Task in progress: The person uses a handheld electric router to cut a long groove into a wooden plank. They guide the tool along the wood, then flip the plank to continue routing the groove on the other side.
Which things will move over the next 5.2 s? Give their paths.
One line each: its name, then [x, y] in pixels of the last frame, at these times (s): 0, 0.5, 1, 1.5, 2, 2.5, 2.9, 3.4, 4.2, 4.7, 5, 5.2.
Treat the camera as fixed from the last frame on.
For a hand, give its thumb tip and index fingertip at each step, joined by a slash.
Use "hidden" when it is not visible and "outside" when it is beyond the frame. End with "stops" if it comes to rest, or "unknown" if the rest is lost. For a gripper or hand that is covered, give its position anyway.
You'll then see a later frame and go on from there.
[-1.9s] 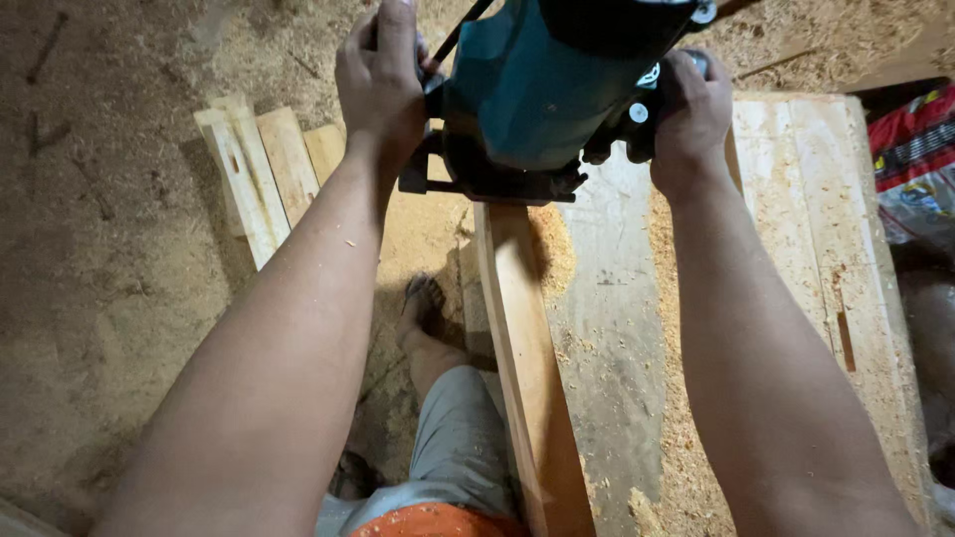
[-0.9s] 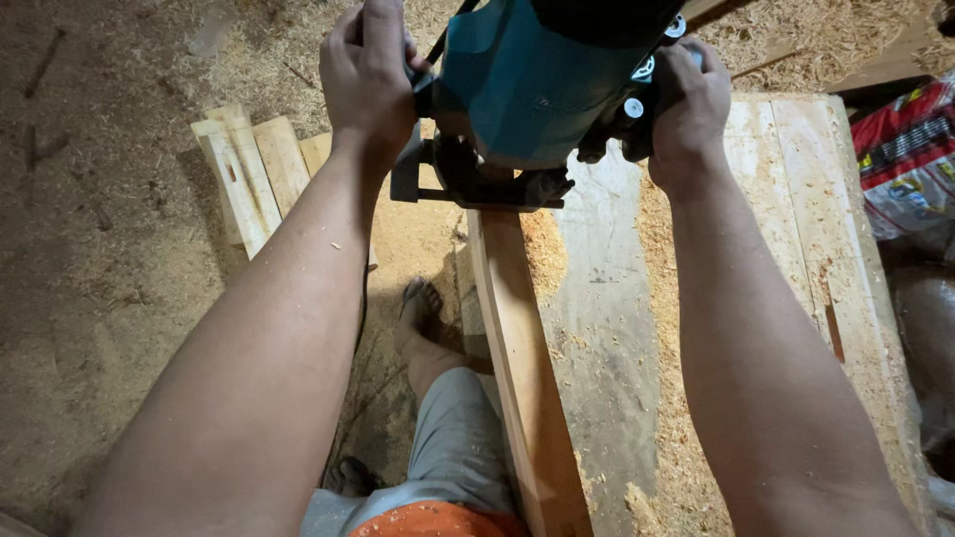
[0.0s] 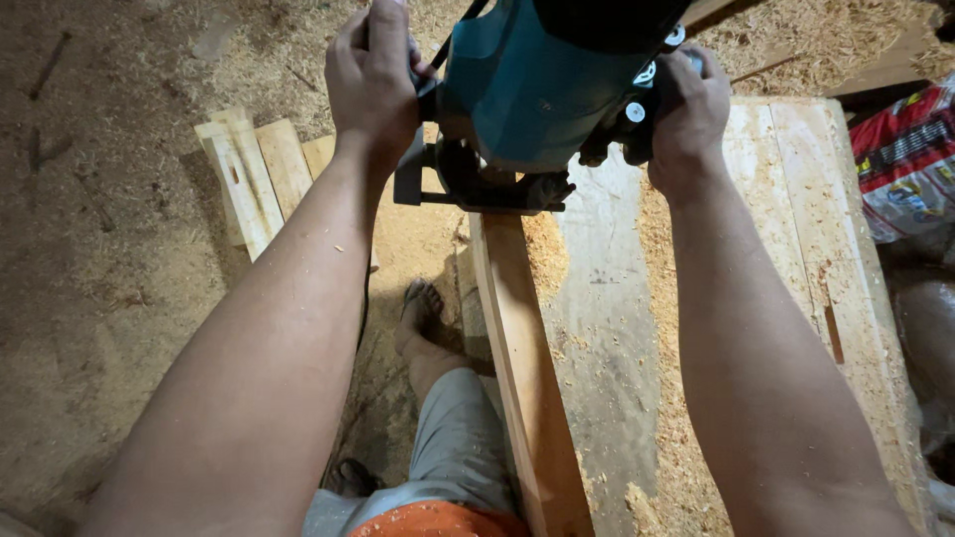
teal and black electric router: [545, 91] [541, 107] [546, 94] [543, 100] [544, 103] [543, 106] [547, 101] [542, 117] [542, 117] [545, 109] [543, 121] [544, 113]
left hand: [384, 1]/[407, 50] [395, 38]/[410, 87] [386, 3]/[410, 58] [388, 13]/[409, 60] [391, 19]/[413, 72] [394, 23]/[411, 69] [390, 12]/[407, 71] [394, 48]/[412, 93] [395, 48]/[410, 93] [387, 22]/[407, 75] [395, 52]/[414, 99] [388, 35]/[406, 88]
right hand: [674, 57]/[662, 56] [645, 77]/[642, 81] [674, 52]/[657, 48] [667, 67]/[656, 67] [666, 72]/[663, 71] [662, 72]/[653, 67] [670, 68]/[663, 74] [649, 91]/[647, 90] [649, 91]/[648, 92] [669, 74]/[661, 67] [648, 95]/[647, 95] [665, 84]/[658, 82]

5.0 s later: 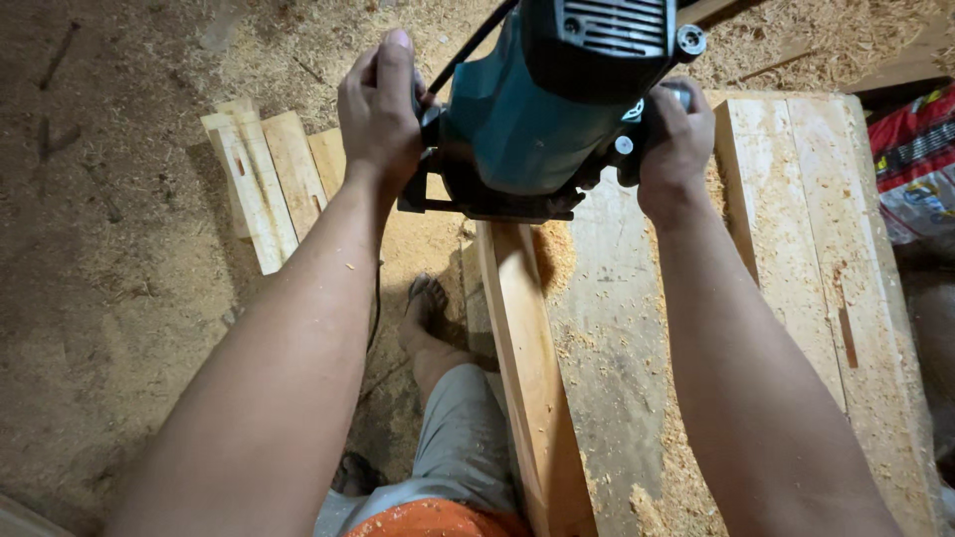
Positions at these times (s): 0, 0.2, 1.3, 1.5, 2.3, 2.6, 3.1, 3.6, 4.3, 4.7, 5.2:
left hand: [396, 38]/[416, 88] [389, 21]/[407, 77] [390, 5]/[412, 62] [393, 40]/[409, 93] [395, 45]/[415, 93] [389, 15]/[414, 76] [395, 55]/[413, 102] [392, 30]/[414, 88] [393, 23]/[414, 81] [393, 57]/[413, 108] [393, 42]/[416, 93]
right hand: [656, 85]/[656, 86] [674, 74]/[667, 72] [685, 73]/[665, 66] [658, 77]/[660, 77] [659, 88]/[655, 81] [686, 67]/[670, 68] [657, 94]/[650, 83] [681, 70]/[667, 65] [687, 64]/[665, 62] [666, 91]/[656, 82] [689, 87]/[671, 73]

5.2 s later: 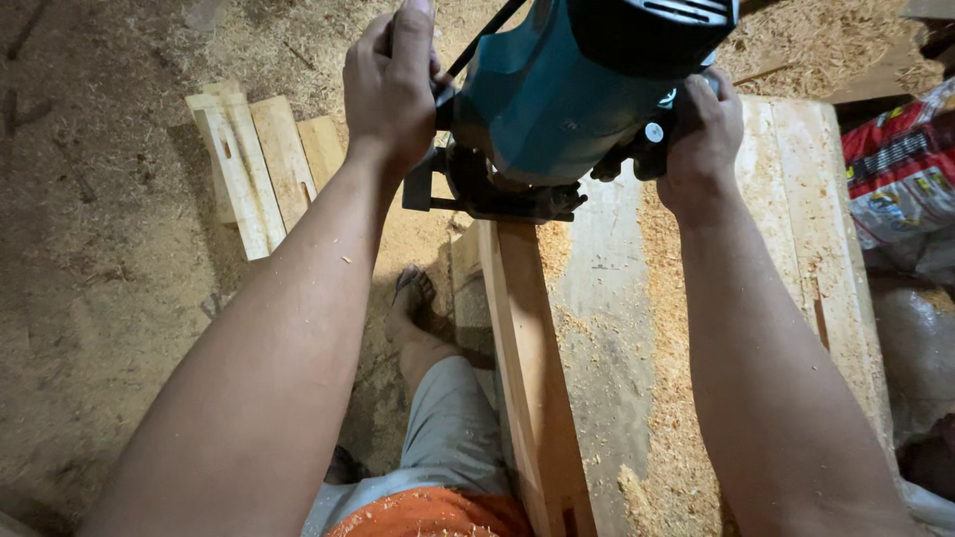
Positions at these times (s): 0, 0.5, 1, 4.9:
teal and black electric router: [564, 103] [568, 98] [558, 109] [574, 50]
right hand: [695, 75]/[677, 62] [688, 70]/[679, 67] [680, 83]/[666, 76] [689, 6]/[676, 4]

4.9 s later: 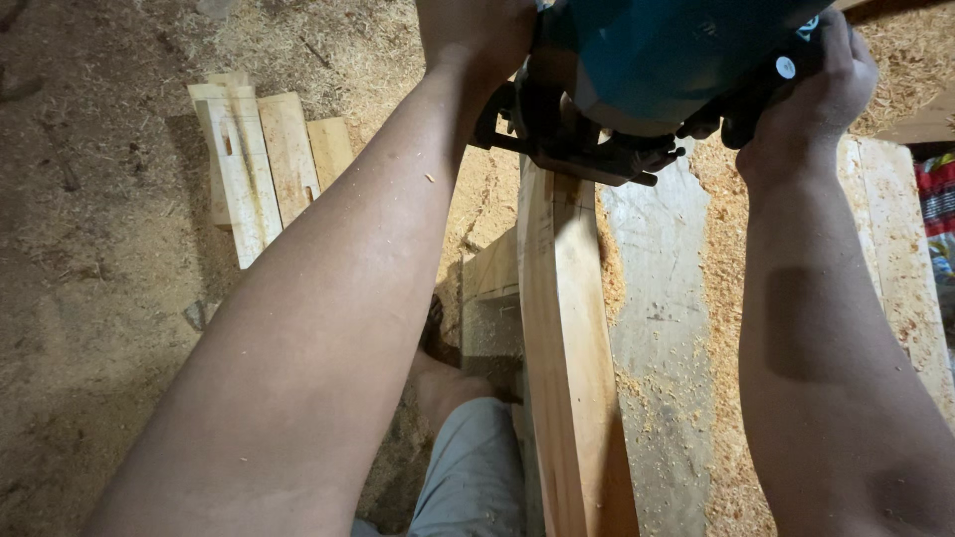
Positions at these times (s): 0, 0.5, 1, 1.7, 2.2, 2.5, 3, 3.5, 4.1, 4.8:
teal and black electric router: [657, 63] [656, 58] [667, 49] [644, 71] [642, 104] [637, 111] [637, 127] [639, 139] [641, 145] [636, 117]
right hand: [824, 16]/[798, 14] [831, 7]/[800, 10] outside [835, 21]/[788, 22] [844, 56]/[789, 54] [840, 68]/[787, 76] [840, 92]/[787, 88] [842, 95]/[787, 85] [830, 105]/[786, 94] [822, 74]/[780, 72]

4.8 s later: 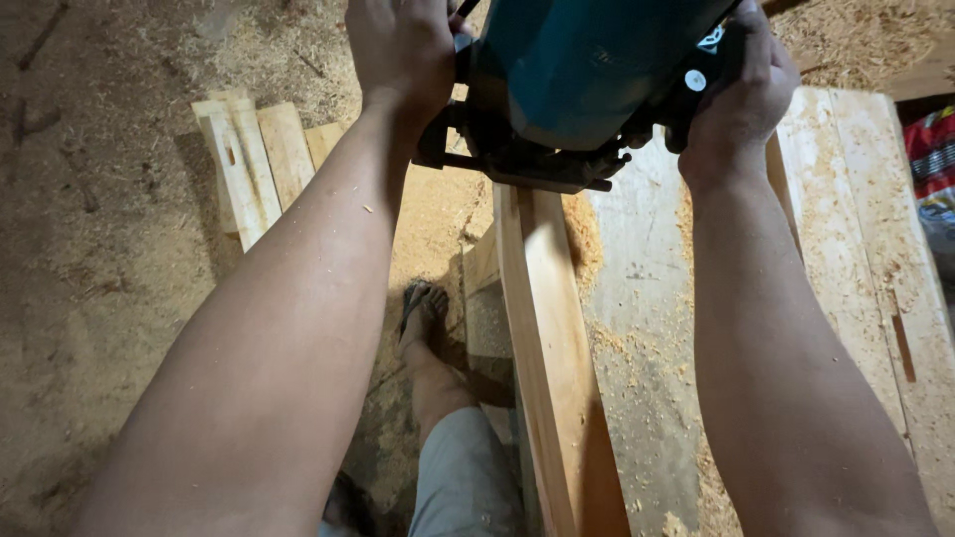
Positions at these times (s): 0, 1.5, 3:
teal and black electric router: [582, 72] outside [607, 180]
left hand: outside/[442, 15] outside [392, 42]/[448, 132]
right hand: [752, 11]/[716, 16] outside [804, 131]/[739, 145]

